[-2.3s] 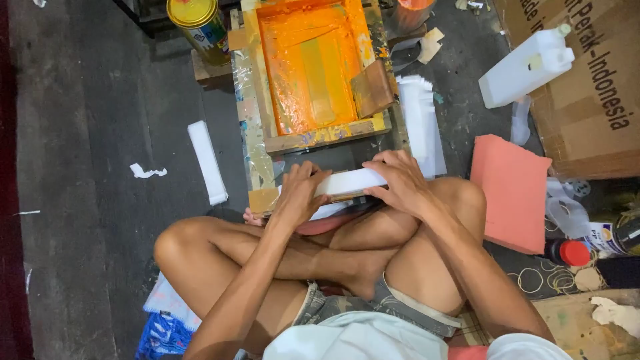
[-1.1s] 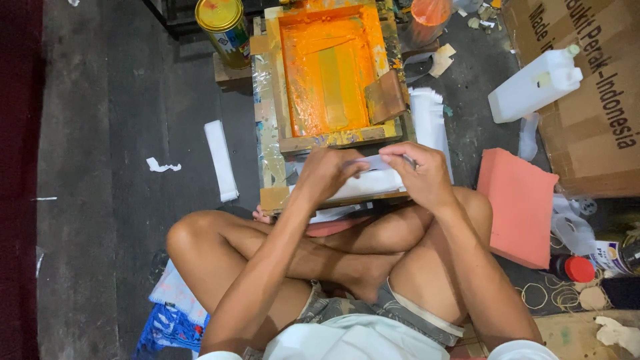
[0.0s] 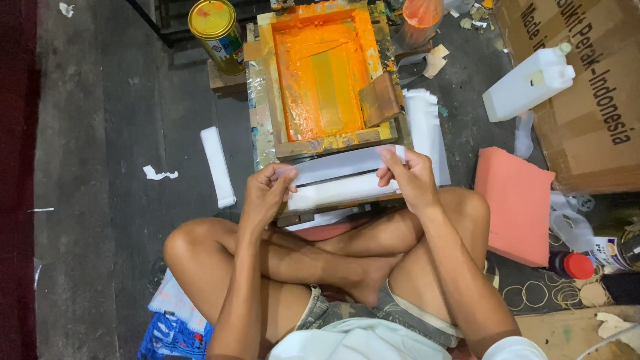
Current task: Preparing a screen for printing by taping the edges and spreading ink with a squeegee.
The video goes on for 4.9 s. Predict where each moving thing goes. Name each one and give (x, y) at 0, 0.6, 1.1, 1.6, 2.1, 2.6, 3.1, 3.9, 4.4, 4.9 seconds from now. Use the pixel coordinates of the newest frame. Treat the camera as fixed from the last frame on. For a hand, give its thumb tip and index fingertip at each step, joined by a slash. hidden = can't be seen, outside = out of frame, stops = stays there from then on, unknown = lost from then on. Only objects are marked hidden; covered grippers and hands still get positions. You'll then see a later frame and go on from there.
translucent white strip: (346, 163) (345, 164) (337, 161) (356, 167) (350, 154) (357, 161) (338, 161) (354, 158) (445, 173) (469, 174)
left hand: (295, 172)/(297, 170) (289, 170)/(298, 165) (294, 173)/(285, 149) (342, 180)/(346, 181) (284, 159)/(294, 158) (295, 161)/(304, 159) (278, 166)/(287, 164) (298, 177)/(294, 156) (453, 166)/(456, 143) (459, 177)/(460, 175)
right hand: (383, 151)/(379, 159) (396, 147)/(388, 154) (385, 161)/(386, 143) (388, 159)/(378, 152) (404, 144)/(405, 126) (351, 158)/(341, 149) (390, 152)/(385, 152) (405, 150)/(405, 133) (466, 155)/(457, 148) (493, 156)/(496, 140)

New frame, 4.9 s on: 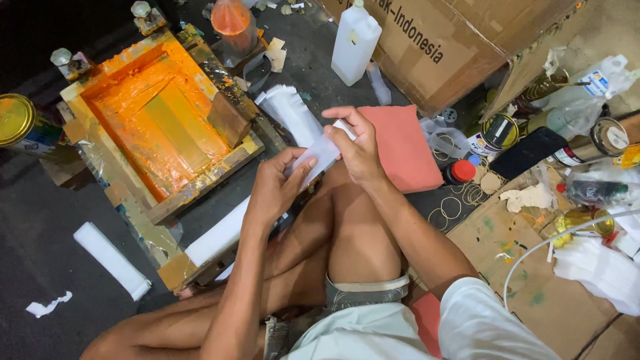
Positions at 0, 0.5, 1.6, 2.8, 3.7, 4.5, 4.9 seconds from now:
translucent white strip: (320, 153) (320, 159) (269, 163) (285, 166) (289, 163) (267, 168) (229, 184)
left hand: (312, 160)/(315, 157) (296, 178)/(298, 175) (216, 191)/(222, 189) (231, 186)/(236, 184) (236, 184)/(239, 179) (210, 194)/(208, 181) (167, 212)/(170, 205)
right hand: (328, 128)/(324, 114) (349, 119)/(347, 108) (242, 171)/(236, 166) (324, 128)/(320, 124) (323, 135)/(316, 135) (309, 136)/(304, 133) (275, 154)/(270, 146)

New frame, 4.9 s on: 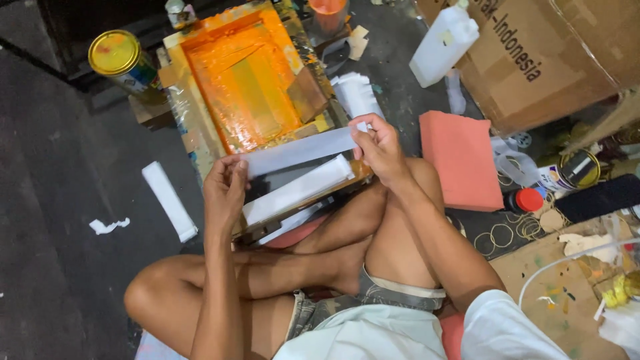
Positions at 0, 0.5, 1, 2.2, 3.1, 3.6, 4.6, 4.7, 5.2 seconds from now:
translucent white strip: (301, 150) (307, 162) (264, 129) (255, 113) hidden hidden hidden hidden hidden
wooden printing screen with orange ink: (247, 82) (247, 82) (234, 49) (224, 36) (247, 82) stops
wooden squeegee: (307, 95) (307, 95) (307, 95) (307, 95) (307, 95) (304, 86) (251, 78) (255, 87) (271, 127)
left hand: (241, 162)/(244, 157) (231, 175)/(217, 160) (185, 122)/(166, 110) (170, 100)/(152, 90) (233, 173)/(215, 160) (216, 116)/(199, 112) (196, 104)/(193, 101) (196, 104)/(194, 101) (211, 117)/(201, 115)
right hand: (353, 131)/(349, 123) (345, 151)/(338, 144) (291, 150)/(297, 127) (283, 159)/(276, 151) (304, 136)/(286, 132) (298, 103)/(312, 95) (253, 79)/(244, 74) (258, 89)/(249, 86) (276, 131)/(268, 129)

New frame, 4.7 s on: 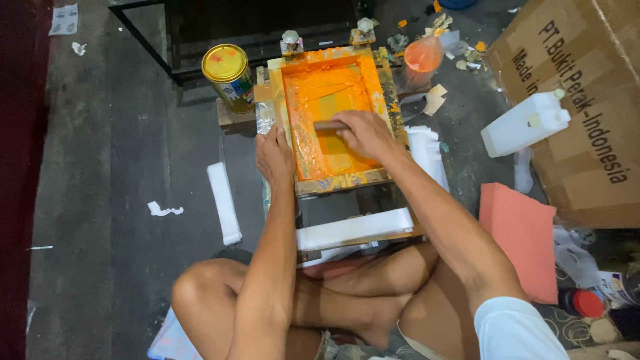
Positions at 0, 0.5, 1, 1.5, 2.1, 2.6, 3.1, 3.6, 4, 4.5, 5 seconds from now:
wooden squeegee: (335, 126) (348, 177) (346, 173) (339, 123) (340, 143) (350, 169) (346, 166) (343, 142) (332, 110) (341, 152) (349, 171)
left hand: (280, 129)/(277, 125) (287, 143)/(278, 138) (289, 151)/(279, 146) (286, 135)/(278, 131) (282, 133)/(277, 126) (285, 145)/(279, 141) (282, 145)/(278, 139) (282, 137)/(278, 132) (280, 128)/(275, 123) (283, 133)/(276, 130) (286, 143)/(278, 139)
right hand: (340, 130)/(333, 125) (350, 175)/(343, 171) (350, 171)/(345, 166) (340, 133)/(338, 120) (346, 145)/(338, 138) (347, 167)/(345, 151) (345, 169)/(347, 153) (345, 150)/(349, 138) (336, 119)/(337, 108) (343, 153)/(341, 146) (345, 169)/(344, 153)

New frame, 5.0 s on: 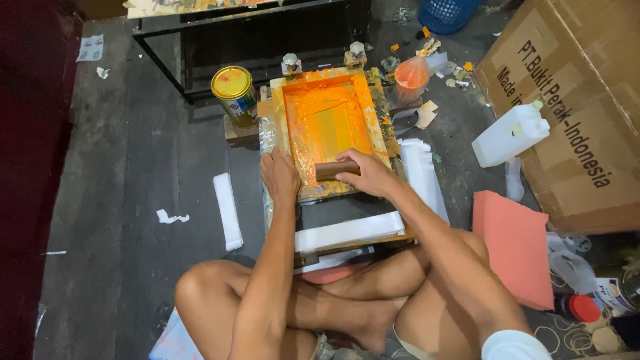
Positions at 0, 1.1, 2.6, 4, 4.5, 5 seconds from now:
wooden squeegee: (337, 170) (334, 144) (335, 171) (328, 123) (331, 148) (337, 173)
left hand: (285, 153)/(278, 150) (282, 142)/(276, 138) (284, 154)/(277, 150) (282, 136)/(277, 136) (284, 140)/(277, 138) (284, 153)/(277, 149)
right hand: (338, 174)/(337, 160) (337, 150)/(337, 139) (338, 178)/(332, 173) (331, 128)/(324, 118) (336, 153)/(328, 143) (341, 181)/(332, 173)

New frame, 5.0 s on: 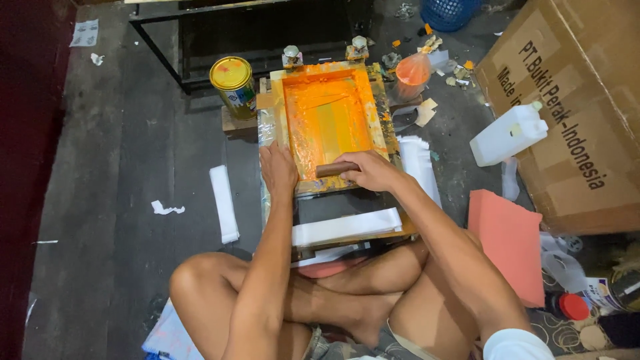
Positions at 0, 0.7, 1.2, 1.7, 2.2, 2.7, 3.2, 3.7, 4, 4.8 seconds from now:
wooden squeegee: (338, 168) (337, 172) (329, 128) (330, 141) (339, 168) (338, 163) (339, 165) (336, 132) (330, 117) (338, 170)
right hand: (342, 176)/(333, 168) (343, 178)/(333, 168) (336, 131)/(327, 122) (335, 145)/(326, 138) (344, 173)/(336, 171) (345, 169)/(332, 158) (341, 171)/(337, 169) (341, 138)/(336, 132) (334, 123)/(326, 112) (342, 176)/(334, 170)

